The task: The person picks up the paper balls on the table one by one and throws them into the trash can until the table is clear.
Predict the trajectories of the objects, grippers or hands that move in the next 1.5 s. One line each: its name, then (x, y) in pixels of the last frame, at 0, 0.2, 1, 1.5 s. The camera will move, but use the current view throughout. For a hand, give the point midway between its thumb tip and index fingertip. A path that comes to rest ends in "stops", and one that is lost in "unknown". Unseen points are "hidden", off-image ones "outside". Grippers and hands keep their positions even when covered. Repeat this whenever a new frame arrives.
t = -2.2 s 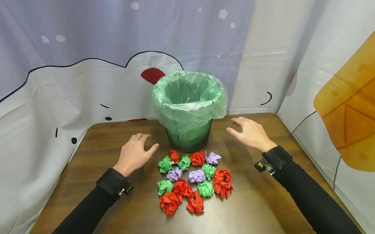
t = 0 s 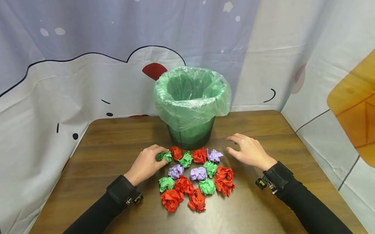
green crumpled paper ball: (164, 157) (162, 148) (146, 87) (169, 73)
left hand: (165, 155) (162, 146) (144, 86) (169, 72)

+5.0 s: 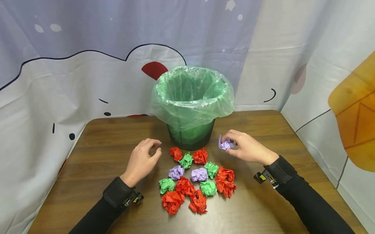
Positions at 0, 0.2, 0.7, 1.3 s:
purple crumpled paper ball: (226, 144) (229, 138) (235, 124) (222, 81)
right hand: (221, 146) (225, 141) (231, 127) (219, 85)

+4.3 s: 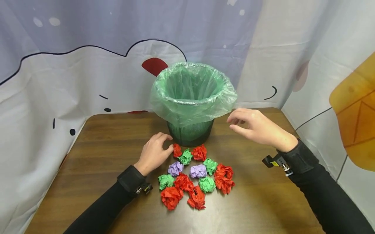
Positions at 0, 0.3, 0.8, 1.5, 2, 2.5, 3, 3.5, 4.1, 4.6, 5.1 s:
small red crumpled paper ball: (176, 150) (176, 150) (176, 150) (176, 152) (172, 151) (156, 135) (149, 122) (147, 108) (159, 87) (167, 70) (174, 59)
left hand: (170, 142) (171, 143) (174, 144) (174, 149) (170, 148) (154, 132) (147, 119) (144, 104) (154, 84) (163, 67) (170, 55)
right hand: (226, 125) (225, 130) (221, 139) (220, 145) (220, 147) (219, 148) (219, 150) (220, 152) (219, 154) stops

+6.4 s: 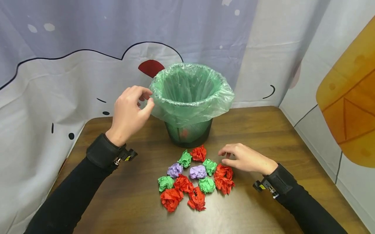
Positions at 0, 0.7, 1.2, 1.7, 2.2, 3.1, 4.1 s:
red crumpled paper ball: (199, 153) (199, 153) (199, 153) (199, 153) (198, 154) (201, 153) (214, 138)
left hand: (150, 98) (151, 121) (155, 130) (158, 137) (158, 140) (158, 143) (161, 146)
right hand: (217, 158) (211, 157) (206, 152) (199, 150) (193, 153) (196, 151) (210, 137)

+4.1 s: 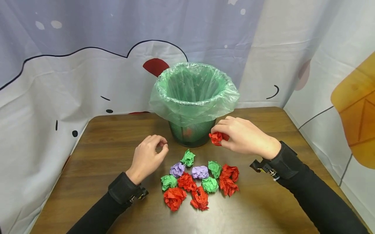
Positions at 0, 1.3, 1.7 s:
red crumpled paper ball: (218, 138) (221, 89) (218, 74)
right hand: (214, 137) (215, 91) (212, 75)

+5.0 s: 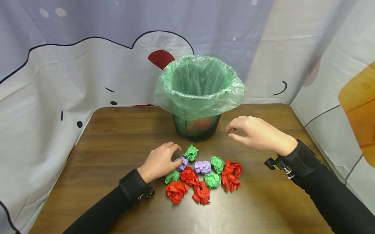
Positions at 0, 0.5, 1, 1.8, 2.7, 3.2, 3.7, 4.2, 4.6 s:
purple crumpled paper ball: (182, 162) (182, 162) (180, 162) (172, 137) (162, 103) (163, 78) (172, 60) (180, 54) (187, 50)
left hand: (180, 155) (181, 159) (179, 159) (172, 136) (157, 102) (159, 77) (167, 60) (177, 54) (185, 49)
right hand: (226, 135) (227, 139) (228, 142) (226, 145) (227, 147) (226, 149) stops

